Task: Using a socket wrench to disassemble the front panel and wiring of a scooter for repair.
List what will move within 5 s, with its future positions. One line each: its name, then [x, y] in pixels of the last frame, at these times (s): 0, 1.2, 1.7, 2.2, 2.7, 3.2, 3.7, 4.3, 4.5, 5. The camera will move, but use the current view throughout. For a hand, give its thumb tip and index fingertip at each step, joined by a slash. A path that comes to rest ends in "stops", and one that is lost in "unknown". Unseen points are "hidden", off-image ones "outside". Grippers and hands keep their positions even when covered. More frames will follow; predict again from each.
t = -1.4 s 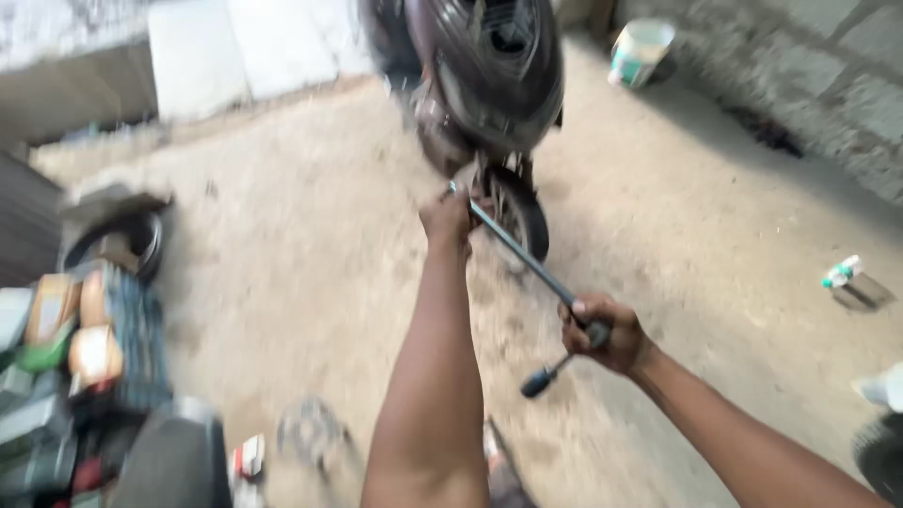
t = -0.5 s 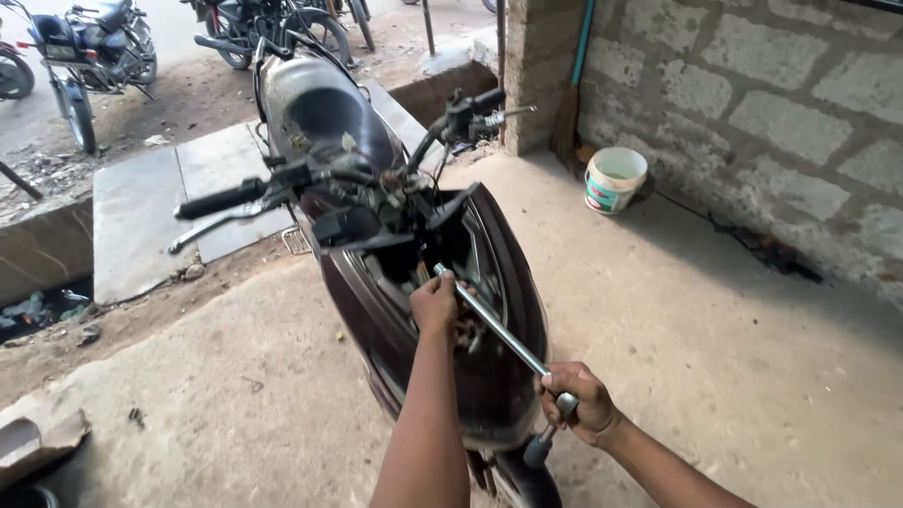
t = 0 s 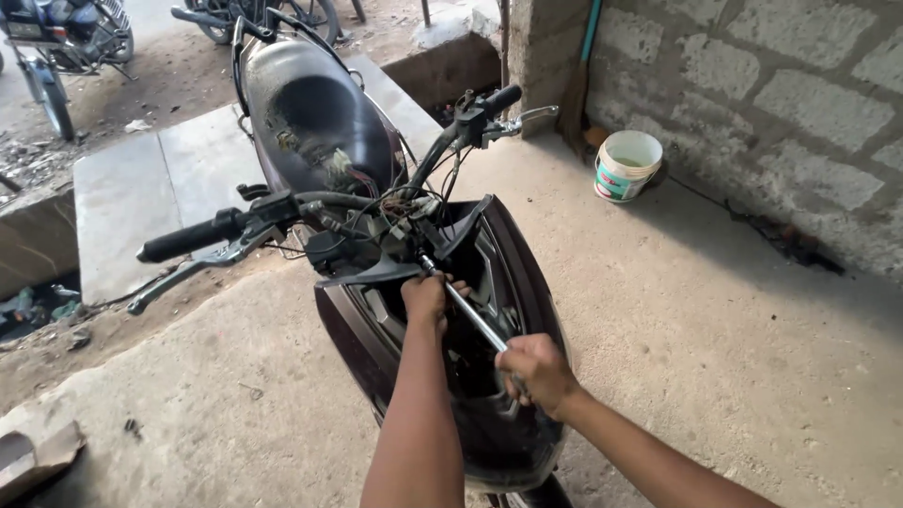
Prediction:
left hand: [438, 271]/[444, 272] [440, 268]/[456, 265] [437, 268]/[457, 266] [440, 277]/[460, 278] [452, 323]/[476, 313] [436, 322]/[453, 310] [436, 315]/[458, 315] [435, 306]/[459, 307] [428, 300]/[454, 302] [427, 292]/[456, 291]
right hand: [497, 352]/[502, 369] [517, 342]/[497, 352] [522, 347]/[506, 348] [519, 361]/[519, 345] [522, 365]/[537, 331] [577, 299]/[595, 261] [587, 265]/[598, 256] [587, 276]/[591, 267] [575, 285]/[584, 275] [579, 303]/[592, 289]

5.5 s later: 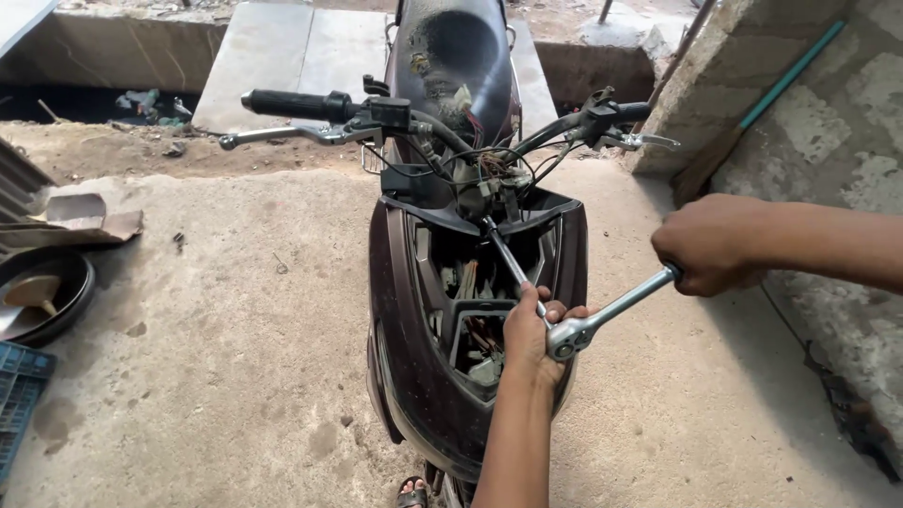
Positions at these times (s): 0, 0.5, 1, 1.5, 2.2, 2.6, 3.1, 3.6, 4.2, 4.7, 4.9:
ratchet socket wrench with blue handle: [556, 327] [558, 333] [562, 341] [557, 341] [565, 340] [554, 359] [549, 343] [559, 302] [530, 385] [493, 309] [494, 306]
scooter handlebar with brake levers: [487, 159] [487, 159] [487, 159] [487, 159] [487, 159] [487, 159] [487, 159] [487, 159] [487, 159] [492, 134] [492, 137]
left hand: [522, 283]/[546, 293] [519, 293]/[549, 291] [520, 303]/[544, 321] [511, 296]/[535, 316] [523, 301]/[554, 311] [492, 250]/[492, 246] [502, 238]/[485, 229] [500, 222]/[500, 216] [498, 273]/[473, 254] [494, 271]/[469, 247] [493, 264]/[466, 244]
right hand: [692, 280]/[708, 278] [664, 298]/[696, 286] [687, 300]/[685, 290] [678, 314]/[689, 304] [673, 321]/[686, 315] [664, 338]/[664, 324] [663, 306]/[660, 296] [664, 222]/[676, 226] [616, 333]/[595, 325] [548, 112]/[545, 106] [551, 117]/[551, 109]

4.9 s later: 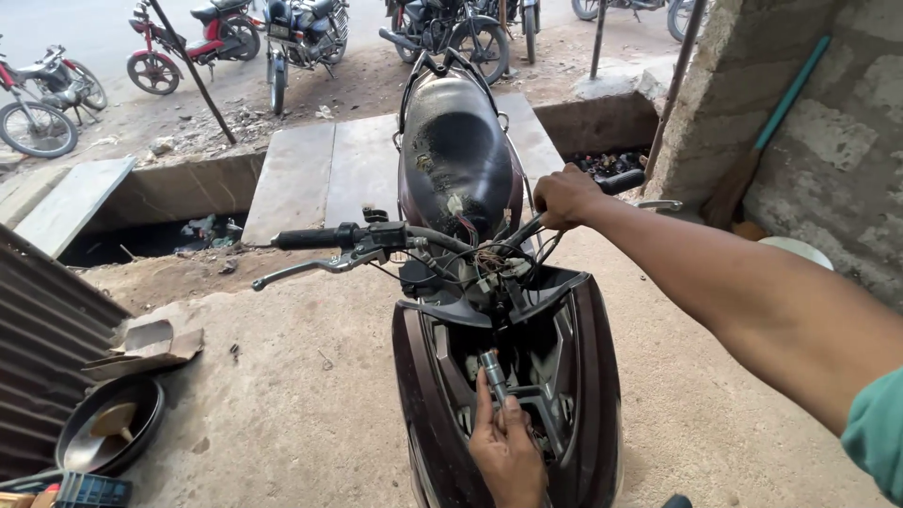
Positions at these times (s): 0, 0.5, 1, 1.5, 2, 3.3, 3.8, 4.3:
ratchet socket wrench with blue handle: [519, 444] [548, 502] outside outside outside outside outside outside
left hand: [510, 397]/[479, 373] [512, 379]/[481, 348] [563, 410]/[530, 373] [506, 470]/outside outside outside outside [370, 430]/[374, 440]
right hand: [546, 221]/[545, 212] [525, 322]/[531, 320] outside outside outside outside outside [376, 405]/[381, 416]

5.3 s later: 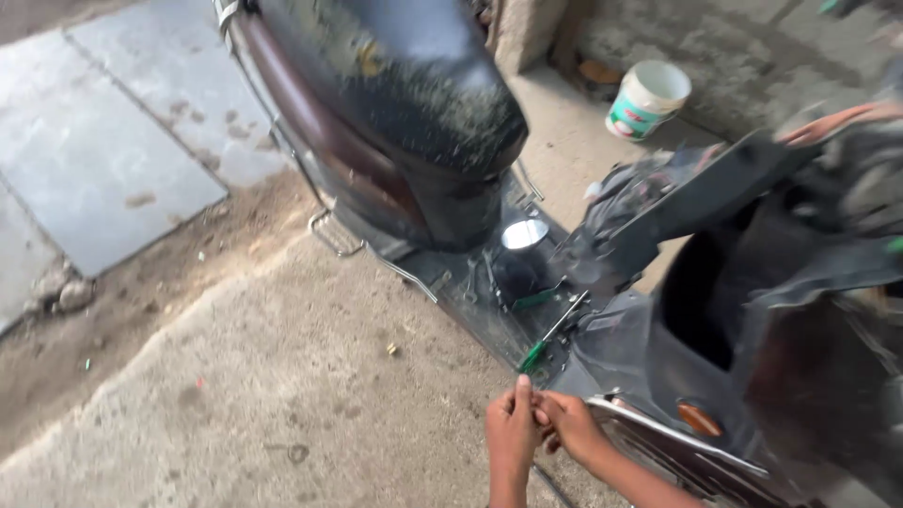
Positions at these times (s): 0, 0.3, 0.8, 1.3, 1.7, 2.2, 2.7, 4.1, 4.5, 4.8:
black plastic handlebar cover panel: [663, 205] [663, 205] [708, 184] [902, 52] outside outside outside hidden hidden hidden
left hand: [524, 379]/[540, 398] [563, 292]/[570, 306] [595, 271]/[577, 253] [647, 181]/[635, 142] [800, 132]/[816, 78] [838, 125]/[868, 74] [825, 90]/[857, 10] outside outside outside
right hand: [541, 397]/[535, 419] [597, 371]/[580, 381] [686, 444]/[674, 445] outside outside outside outside outside outside outside

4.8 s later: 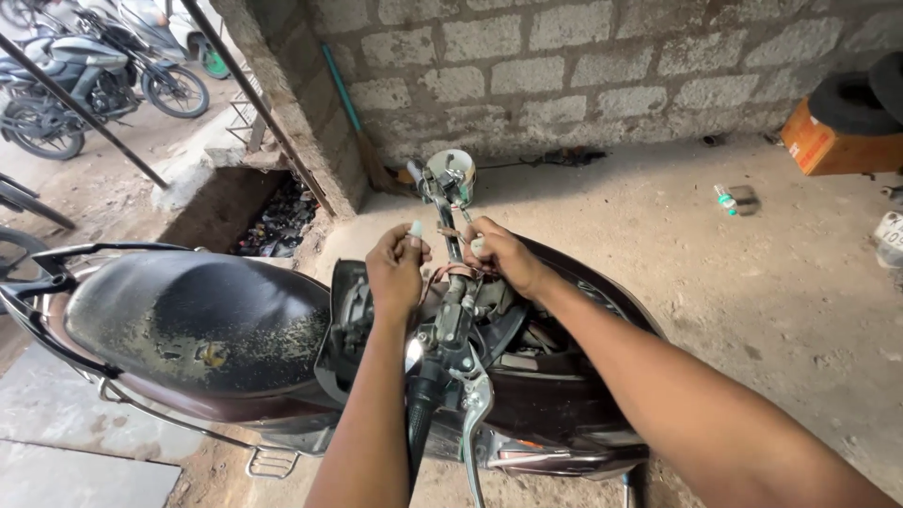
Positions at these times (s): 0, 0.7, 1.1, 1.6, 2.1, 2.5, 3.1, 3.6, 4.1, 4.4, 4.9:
black plastic handlebar cover panel: [353, 327] [353, 327] [353, 327] [353, 327] [338, 369] [351, 318] [355, 302] [361, 287] [369, 296] [362, 272] [371, 287]
white wiring connector with colored wires: [480, 247] [454, 257] [454, 264] [450, 272] [431, 276] [436, 281] [412, 256] stops
left hand: [418, 241]/[418, 230] [434, 258]/[438, 249] [441, 268]/[446, 262] [282, 292]/[280, 295] [351, 362]/[370, 345] [351, 295]/[383, 290] [339, 301]/[379, 307] [349, 280]/[381, 286] [340, 279]/[355, 273] [350, 248]/[357, 236] [362, 223]/[346, 211]
right hand: [475, 252]/[468, 244] [451, 266]/[443, 247] [441, 281]/[444, 259] [453, 284]/[446, 268] [459, 290]/[448, 271] [478, 299]/[471, 292] [403, 251]/[384, 234] [401, 281]/[396, 270] [415, 257]/[409, 235] [429, 234]/[430, 215] [444, 232]/[452, 217]

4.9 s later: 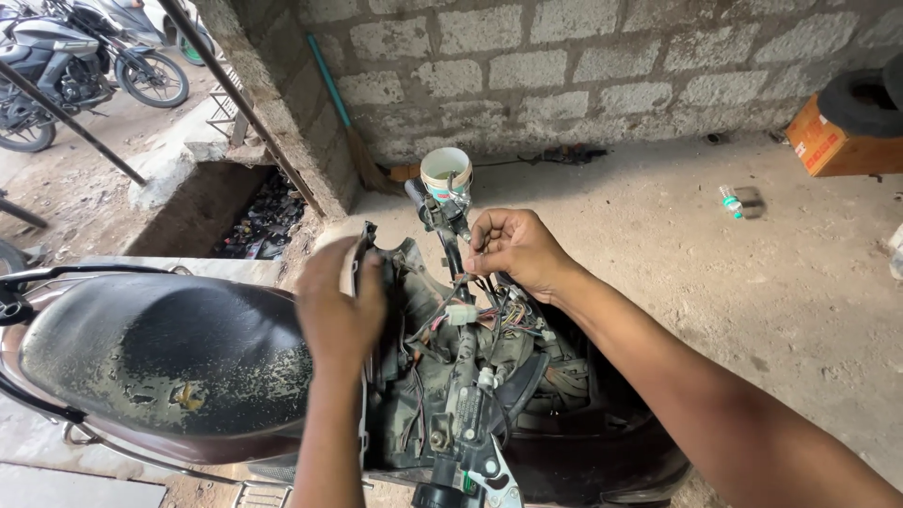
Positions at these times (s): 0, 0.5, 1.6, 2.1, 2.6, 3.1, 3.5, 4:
black plastic handlebar cover panel: [398, 353] [391, 360] [364, 361] stops
white wiring connector with colored wires: [461, 313] [461, 313] [480, 291] [485, 294] [484, 296] stops
left hand: [374, 255]/[356, 240] [382, 301]/[341, 274] [468, 294]/[469, 295] [470, 296]/[471, 293] [471, 297]/[472, 294] [465, 299]/[472, 295] stops
right hand: [467, 263]/[476, 246] [462, 270]/[472, 251] [524, 303]/[523, 281] [504, 300]/[498, 277] [525, 271]/[521, 250] [546, 270]/[537, 281] [537, 246]/[524, 259] [497, 242]/[485, 259]

